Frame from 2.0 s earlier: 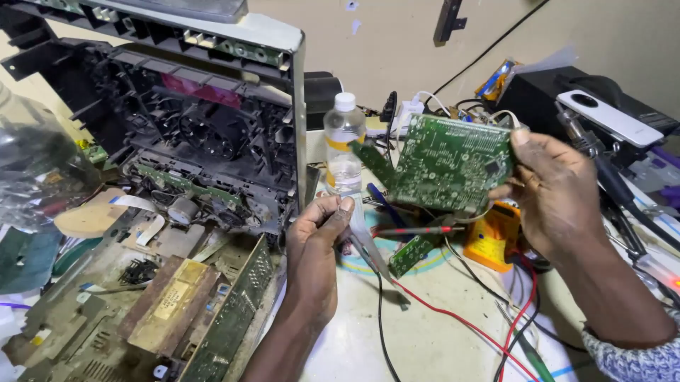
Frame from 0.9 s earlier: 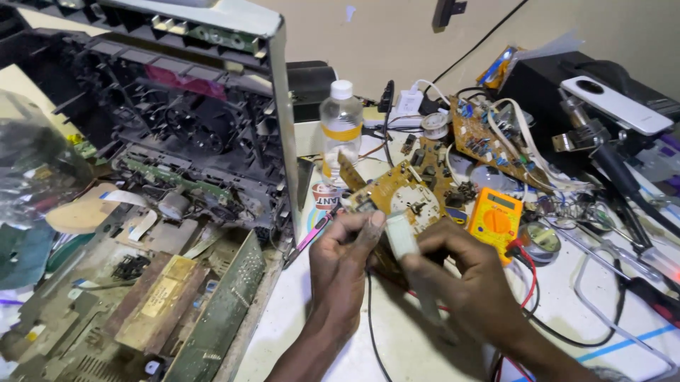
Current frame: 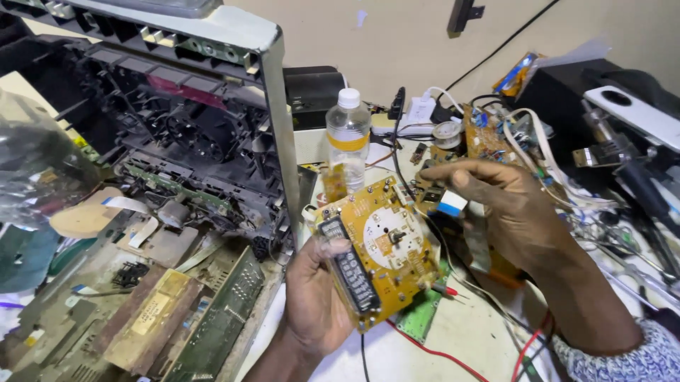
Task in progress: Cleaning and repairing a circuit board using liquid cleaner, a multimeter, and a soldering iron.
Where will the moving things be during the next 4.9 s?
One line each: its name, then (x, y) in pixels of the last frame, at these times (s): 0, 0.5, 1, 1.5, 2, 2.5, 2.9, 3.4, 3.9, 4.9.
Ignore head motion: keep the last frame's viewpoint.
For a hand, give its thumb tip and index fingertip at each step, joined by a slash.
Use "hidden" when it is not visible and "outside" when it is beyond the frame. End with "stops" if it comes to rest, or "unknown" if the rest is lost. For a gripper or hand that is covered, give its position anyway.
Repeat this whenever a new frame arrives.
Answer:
large green and yellow circuit board: (379, 250) (389, 251) (393, 239) (395, 239) (398, 239) (404, 245) (394, 238) (409, 243) (438, 254) (442, 219)
narrow green circuit board: (335, 183) (350, 192) (370, 204) (371, 210) (367, 229) (373, 233) (363, 228) hidden hidden (347, 181)
white ribbon cable with blue ends: (455, 202) (462, 194) (471, 195) (472, 200) (469, 205) (471, 211) (460, 210) (472, 211) (493, 205) (517, 197)
left hand: (340, 243)/(379, 215) (351, 245)/(385, 226) (405, 260)/(383, 224) (415, 264)/(391, 227) (424, 268)/(416, 221) (424, 285)/(426, 220) (415, 272)/(409, 224) (324, 214)/(355, 209) (357, 230)/(367, 222) (380, 241)/(369, 233)
right hand: (454, 179)/(431, 174) (451, 214)/(447, 188) (441, 206)/(446, 194) (440, 206)/(443, 198) (435, 208)/(444, 195) (436, 215)/(450, 203) (426, 214)/(429, 198) (448, 209)/(447, 198) (461, 206)/(463, 202) (476, 193)/(486, 172)

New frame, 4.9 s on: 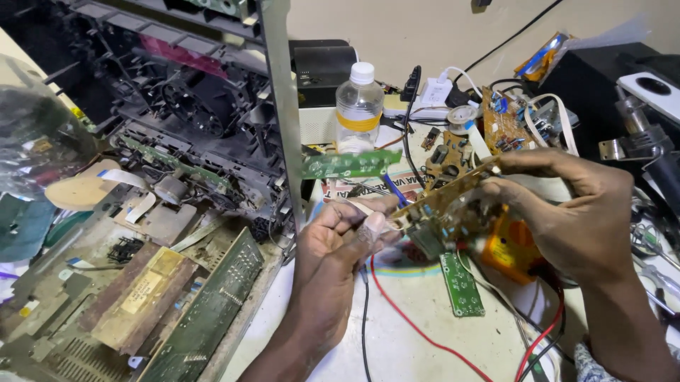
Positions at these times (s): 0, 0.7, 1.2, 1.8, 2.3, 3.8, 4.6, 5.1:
large green and yellow circuit board: (448, 209) (408, 205) (399, 234) (387, 246) (386, 254) (417, 258) (407, 255) (399, 253)
narrow green circuit board: (348, 163) (338, 187) (349, 188) (374, 225) (385, 230) (370, 261) (350, 344) (350, 344)
white ribbon cable with blue ends: (537, 188) (444, 198) (424, 269) (399, 362) stops
clear bottle with yellow label: (359, 119) (359, 119) (359, 119) (359, 119) (359, 119) (544, 222) (553, 203) (505, 224)
left hand: (380, 230)/(369, 220) (354, 231)/(344, 224) (345, 234)/(352, 219) (343, 247)/(346, 199) (337, 261)/(344, 199) (350, 237)/(358, 213) (404, 324)/(384, 226) (399, 321)/(371, 201)
right hand: (488, 182)/(500, 160) (429, 266)/(422, 242) (418, 289)/(404, 271) (411, 284)/(399, 269) (414, 244)/(403, 236) (545, 254)/(535, 191) (532, 239)/(498, 191) (500, 252)/(476, 202)

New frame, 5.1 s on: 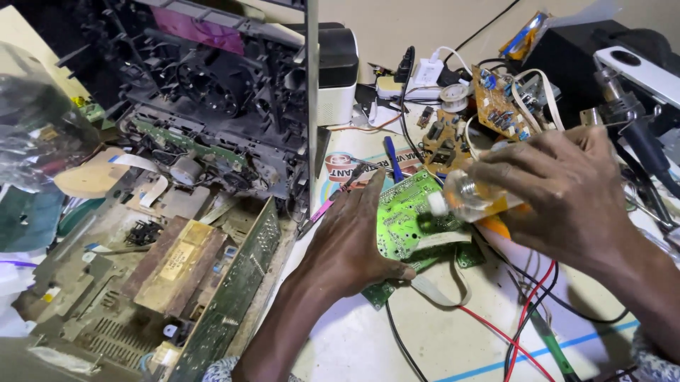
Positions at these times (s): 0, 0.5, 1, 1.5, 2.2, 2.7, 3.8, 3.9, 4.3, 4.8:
large green and yellow circuit board: (409, 218) (415, 209) (418, 216) (411, 224) (411, 210) (410, 208) (403, 192) (405, 196) (410, 203) (403, 203)
narrow green circuit board: (377, 294) (377, 294) (377, 294) (376, 285) (373, 272) (380, 270) (382, 262) (382, 265) (381, 257) (373, 254)
clear bottle with yellow label: (505, 183) (542, 187) (495, 138) (365, 98) (370, 102) (370, 102) (370, 102) (370, 102) (370, 102) (364, 91)
blue toothbrush: (392, 159) (392, 159) (392, 159) (421, 129) (460, 88) (423, 201) (422, 211) (440, 183) (506, 76) (399, 54)
left hand: (414, 279)/(380, 171) (395, 264)/(373, 174) (395, 269)/(380, 174) (408, 282)/(357, 200) (383, 256)/(359, 181) (390, 252)/(362, 170) (408, 241)/(352, 159) (400, 244)/(358, 161) (405, 214)/(356, 171) (374, 211)/(351, 161)
right hand: (500, 210)/(479, 164) (538, 218)/(515, 159) (479, 166)/(478, 100) (366, 139)/(382, 95) (460, 89)/(463, 83) (437, 198)/(435, 194) (437, 202)/(437, 204) (462, 172)/(464, 172) (486, 100)/(475, 104) (351, 109)/(376, 69)

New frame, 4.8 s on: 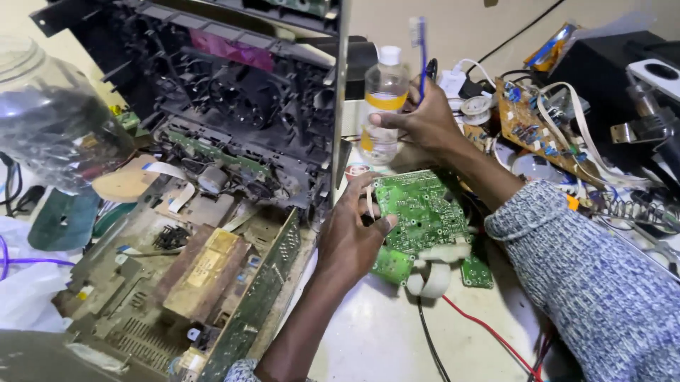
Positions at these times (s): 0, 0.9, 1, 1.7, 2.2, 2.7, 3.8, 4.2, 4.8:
clear bottle with yellow label: (385, 102) (508, 171) (506, 173) (568, 156) (569, 176) (438, 111) (416, 118) stops
blue toothbrush: (422, 66) (495, 228) (496, 231) (526, 210) (538, 243) (494, 96) (477, 203) (433, 248) (437, 223)
left hand: (392, 221)/(370, 171) (383, 223)/(376, 173) (382, 225)/(379, 173) (386, 222)/(380, 174) (385, 221)/(380, 173) (384, 217)/(373, 180) (389, 216)/(378, 176) (384, 220)/(376, 179) (377, 224)/(369, 182)
right hand: (372, 119)/(397, 79) (495, 196)/(508, 189) (489, 200)/(508, 190) (550, 177)/(553, 167) (542, 219)/(535, 183) (422, 136)/(452, 111) (494, 195)/(502, 184) (443, 243)/(453, 235) (448, 213)/(456, 206)

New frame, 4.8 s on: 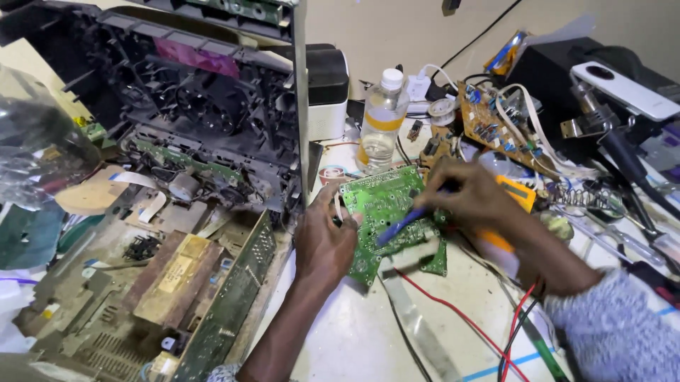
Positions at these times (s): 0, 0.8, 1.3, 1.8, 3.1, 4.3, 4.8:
large green and yellow circuit board: (387, 210) (396, 230) (407, 215) stops
narrow green circuit board: (363, 267) (352, 217) stops
blue toothbrush: (409, 220) (444, 155) stops
soldering iron with red light: hidden outside outside (676, 255) outside (573, 242) (563, 258)
left hand: (348, 222)/(340, 183) (352, 224)/(344, 189) (337, 229)/(339, 201) (487, 219)/(493, 197) (559, 196)/(558, 198) (417, 278)/(409, 212) (354, 249)/(333, 222)
right hand: (417, 208)/(424, 202) (499, 253)/(493, 230) (579, 261)/(579, 259) outside outside (610, 251)/(579, 231) unknown

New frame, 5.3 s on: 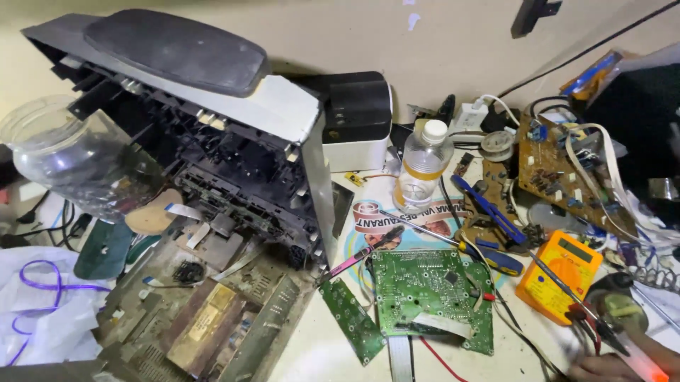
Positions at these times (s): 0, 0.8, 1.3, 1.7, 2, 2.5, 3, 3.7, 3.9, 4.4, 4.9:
large green and yellow circuit board: (423, 292) (423, 292) (423, 292) (423, 292) (423, 292) (423, 292) (423, 292) (423, 292) (423, 292) (421, 289) (425, 270)
soldering iron with red light: (616, 340) (633, 361) (610, 345) (582, 322) (597, 349) (635, 343) (565, 346) (622, 340) (568, 336) (503, 351) (500, 341)
piece of sandpaper: hidden hidden hidden hidden (419, 260) (419, 288) (417, 279) (325, 343) (330, 332) (314, 316) (314, 316)
right hand: (644, 287)/(614, 313) outside/(631, 358) (656, 381)/(619, 345) (625, 333)/(583, 300) (612, 358)/(605, 327) (593, 348)/(592, 344) (567, 360)/(570, 338) (603, 341)/(610, 321) (557, 338)/(543, 316) (470, 358)/(471, 330) (494, 348)/(514, 326)

